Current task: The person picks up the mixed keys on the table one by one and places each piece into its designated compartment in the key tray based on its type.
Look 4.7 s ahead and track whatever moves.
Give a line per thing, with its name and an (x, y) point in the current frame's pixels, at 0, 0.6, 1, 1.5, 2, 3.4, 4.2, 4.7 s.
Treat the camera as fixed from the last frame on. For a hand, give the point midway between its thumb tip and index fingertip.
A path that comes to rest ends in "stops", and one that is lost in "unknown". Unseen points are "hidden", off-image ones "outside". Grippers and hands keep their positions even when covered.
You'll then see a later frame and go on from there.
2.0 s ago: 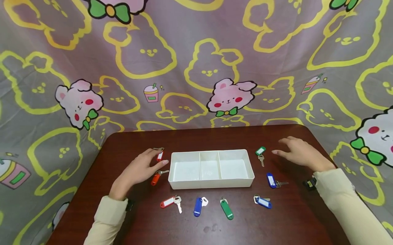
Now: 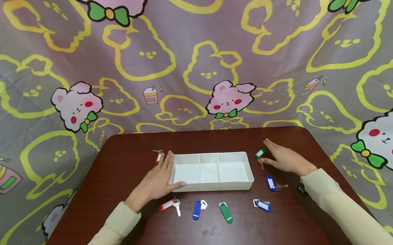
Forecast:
key with green tag: (260, 156) (260, 156) (260, 156) (258, 157) (256, 158) (257, 159) (253, 150) (250, 154)
right hand: (263, 152) (258, 155) (259, 156) (258, 157) (258, 159) (260, 161) (258, 153) (253, 149)

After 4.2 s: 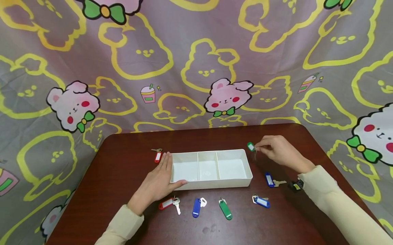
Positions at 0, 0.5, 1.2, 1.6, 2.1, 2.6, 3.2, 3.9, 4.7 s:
key with green tag: (252, 148) (248, 151) (242, 149) (237, 150) (231, 150) (228, 152) (223, 153) (221, 156) (226, 162)
right hand: (256, 150) (251, 147) (245, 146) (240, 146) (233, 146) (230, 147) (224, 149) (222, 151) (226, 151)

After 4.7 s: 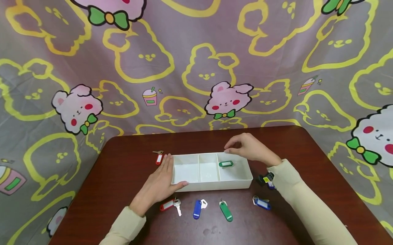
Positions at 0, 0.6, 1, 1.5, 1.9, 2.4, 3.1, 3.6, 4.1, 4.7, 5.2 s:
right hand: (226, 153) (233, 154) (239, 154) (248, 157) (255, 162) (262, 169) (266, 179) (269, 182) (269, 183) (271, 184) (274, 187)

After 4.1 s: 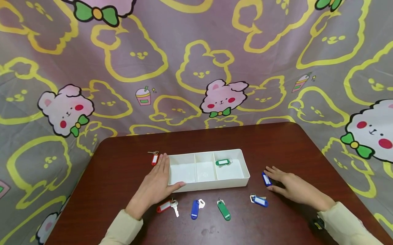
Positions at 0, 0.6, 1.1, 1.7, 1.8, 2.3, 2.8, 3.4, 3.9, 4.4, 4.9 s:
key with blue tag: (267, 180) (267, 179) (268, 179) (266, 177) (266, 176) (265, 178) (263, 177) (262, 170) (258, 164) (249, 161) (240, 158)
right hand: (266, 181) (267, 182) (270, 185) (270, 183) (270, 182) (269, 179) (266, 174) (265, 166) (261, 160) (251, 156) (242, 153)

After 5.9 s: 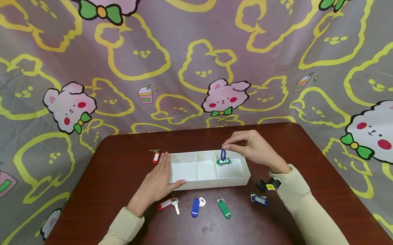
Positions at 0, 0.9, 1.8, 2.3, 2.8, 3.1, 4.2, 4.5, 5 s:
key with blue tag: (223, 154) (210, 153) (202, 156) (200, 157) (198, 162) (199, 164) (206, 166) stops
right hand: (224, 149) (209, 148) (200, 151) (198, 153) (197, 158) (198, 159) (204, 156) (208, 158) (215, 161)

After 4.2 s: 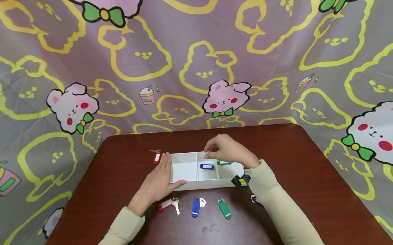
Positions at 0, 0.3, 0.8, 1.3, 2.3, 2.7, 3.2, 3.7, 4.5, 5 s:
right hand: (205, 157) (208, 158) (215, 161) (227, 164) (244, 170) (250, 173) (254, 186) (253, 192) (252, 194) (253, 196)

